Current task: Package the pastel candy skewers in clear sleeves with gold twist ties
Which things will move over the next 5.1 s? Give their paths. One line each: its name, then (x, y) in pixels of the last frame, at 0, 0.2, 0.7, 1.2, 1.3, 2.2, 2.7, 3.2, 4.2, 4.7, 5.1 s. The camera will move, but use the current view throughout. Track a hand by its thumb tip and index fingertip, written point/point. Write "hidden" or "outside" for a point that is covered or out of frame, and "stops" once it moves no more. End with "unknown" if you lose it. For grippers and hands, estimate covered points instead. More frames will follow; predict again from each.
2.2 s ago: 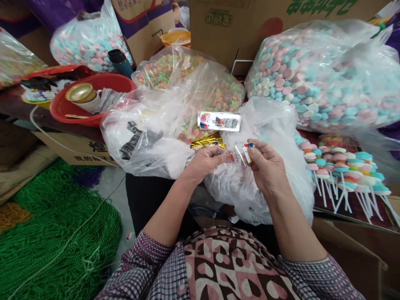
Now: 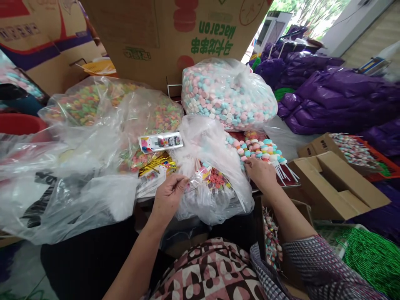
clear printed candy sleeve: (198, 177) (193, 174) (187, 172) (190, 178) (192, 179) (201, 187) (197, 190) (168, 168) (141, 167) (164, 167) (172, 161)
pastel candy skewer, mostly pink: (241, 149) (241, 149) (240, 150) (226, 170) (222, 174) (217, 185) (208, 190) (191, 179) (164, 171) (169, 170) (175, 162)
left hand: (187, 180)/(188, 183) (183, 178)/(184, 180) (178, 175)/(178, 177) (176, 180)/(178, 181) (178, 181)/(181, 182) (188, 188)/(190, 187) (187, 183)/(187, 182) (166, 163)/(166, 150) (140, 172)/(157, 157) (179, 172)/(188, 179) (186, 179)/(182, 194)
right hand: (247, 163)/(247, 163) (247, 164)/(248, 165) (252, 160)/(251, 162) (245, 178)/(244, 176) (242, 179)/(241, 178) (240, 184)/(239, 187) (229, 192)/(231, 198) (210, 193)/(208, 200) (189, 196)/(184, 195) (184, 196)/(185, 203) (194, 186)/(191, 174)

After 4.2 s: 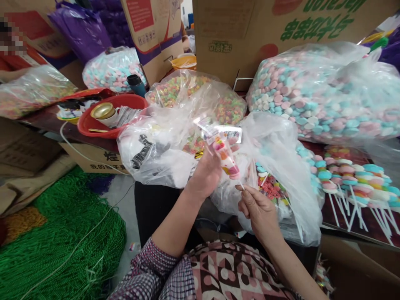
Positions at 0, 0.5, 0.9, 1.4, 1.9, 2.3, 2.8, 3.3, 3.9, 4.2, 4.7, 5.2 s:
clear printed candy sleeve: (219, 148) (227, 154) (234, 152) (236, 153) (221, 155) (226, 161) (265, 179) (237, 160) (191, 149) (207, 150) (217, 151) (232, 156)
pastel candy skewer, mostly pink: (226, 158) (229, 159) (235, 153) (236, 152) (221, 155) (226, 161) (267, 178) (238, 158) (191, 148) (207, 149) (217, 150) (232, 155)
gold twist tie: hidden hidden hidden hidden hidden hidden hidden hidden hidden (214, 161) (220, 168) (222, 176)
left hand: (223, 152)/(230, 143) (246, 164)/(247, 173) (247, 174)/(236, 185) (245, 176)/(246, 179) (243, 164)/(244, 161) (247, 176)/(246, 189) (259, 199)/(250, 203) (227, 173)/(225, 178) (195, 154)/(200, 164) (209, 159)/(210, 168) (215, 163)/(217, 173) (223, 169)/(225, 183)
right hand: (242, 191)/(234, 187) (239, 188)/(235, 195) (251, 183)/(248, 170) (251, 185)/(245, 171) (238, 191)/(232, 181) (262, 182)/(253, 181) (255, 185)/(253, 181) (228, 161)/(230, 160) (225, 153)/(224, 154) (217, 161)/(216, 163) (223, 171)/(219, 170) (222, 172)/(228, 181)

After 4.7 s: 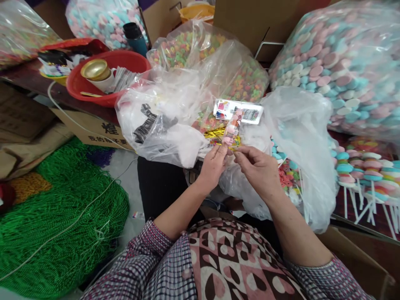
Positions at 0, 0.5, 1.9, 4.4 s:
clear printed candy sleeve: (233, 129) (252, 135) (244, 162) hidden
pastel candy skewer, mostly pink: (233, 127) (253, 134) (244, 165) hidden
gold twist tie: (234, 149) (235, 158) (255, 140) hidden
left hand: (228, 142)/(229, 154) (237, 150)/(239, 165) (229, 143)/(251, 176) (219, 138)/(215, 135)
right hand: (237, 152)/(231, 151) (237, 153)/(241, 163) (257, 144)/(254, 145) (321, 213)/(323, 209)

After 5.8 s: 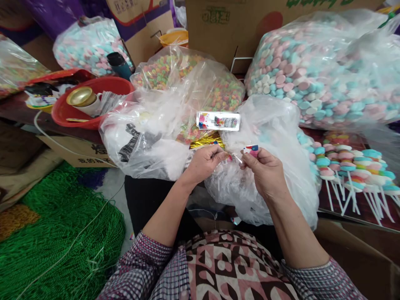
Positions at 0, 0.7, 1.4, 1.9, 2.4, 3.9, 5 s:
clear printed candy sleeve: (239, 155) (243, 163) (245, 168) (260, 171) (249, 159) (252, 194) (242, 185)
pastel candy skewer with blue ends: hidden hidden hidden hidden hidden (297, 168) (272, 169)
left hand: (230, 152)/(220, 161) (235, 160)/(229, 166) (238, 159)/(230, 171) (246, 167)/(241, 172) (233, 156)/(231, 161) (242, 170)/(247, 178) (243, 161)/(252, 157)
right hand: (243, 154)/(245, 154) (254, 155)/(252, 168) (255, 158)/(256, 164) (277, 159)/(274, 181) (341, 178)/(342, 182) (326, 194)/(324, 197) (310, 197)/(306, 198)

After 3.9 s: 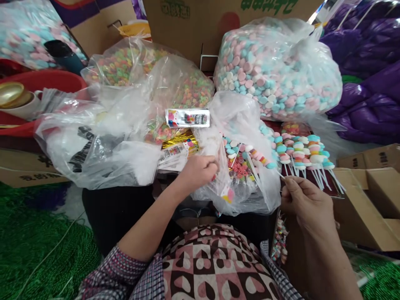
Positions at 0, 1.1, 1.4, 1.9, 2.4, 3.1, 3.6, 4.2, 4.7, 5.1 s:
clear printed candy sleeve: (223, 187) (216, 181) (219, 182) (225, 185) (223, 186) (215, 177) (221, 182) (215, 171) (206, 156) (215, 165)
pastel candy skewer with blue ends: (260, 157) (240, 162) (235, 164) (232, 164) (232, 167) (261, 145) (238, 129) (226, 134) (250, 143) (260, 141)
left hand: (212, 166)/(218, 173) (214, 157)/(222, 153) (216, 157)/(221, 146) (216, 156)/(222, 144) (213, 159)/(225, 149) (197, 147)/(200, 138) (217, 163)/(213, 161) (216, 171)/(210, 165) (191, 153)/(188, 156) (200, 159)/(197, 162)
right hand: (282, 177)/(282, 180) (270, 182)/(268, 184) (263, 182)/(261, 184) (250, 189)/(245, 187) (249, 188)/(242, 190) (250, 178)/(248, 176) (231, 159)/(229, 158) (224, 158)/(222, 157) (249, 168)/(247, 166) (258, 165)/(255, 165)

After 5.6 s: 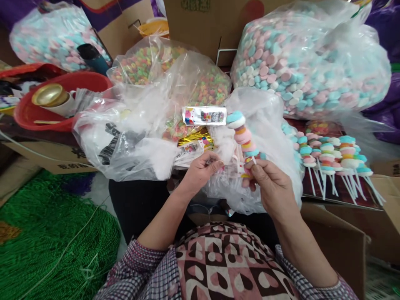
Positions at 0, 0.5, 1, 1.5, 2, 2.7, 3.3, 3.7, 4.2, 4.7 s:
clear printed candy sleeve: (234, 171) (227, 167) (220, 163) (223, 169) (224, 165) (224, 167) (228, 173) (229, 161) (233, 168) (229, 166)
pastel candy skewer with blue ends: (243, 136) (267, 131) (254, 174) (256, 178) (256, 175) (255, 179) (255, 184) (257, 170) (256, 136) (244, 145)
left hand: (225, 161)/(220, 165) (217, 154)/(210, 158) (209, 151)/(205, 155) (212, 153)/(206, 159) (212, 153)/(207, 158) (214, 154)/(208, 158) (220, 160)/(213, 163) (215, 153)/(209, 158) (220, 157)/(215, 163) (217, 157)/(212, 163)
right hand: (252, 165)/(246, 167) (266, 166)/(261, 170) (273, 196)/(267, 199) (283, 197)/(275, 199) (282, 195)/(282, 194) (282, 197)/(280, 196) (281, 198)/(279, 199) (283, 192)/(280, 194) (258, 167)/(253, 168) (254, 166)/(244, 168)

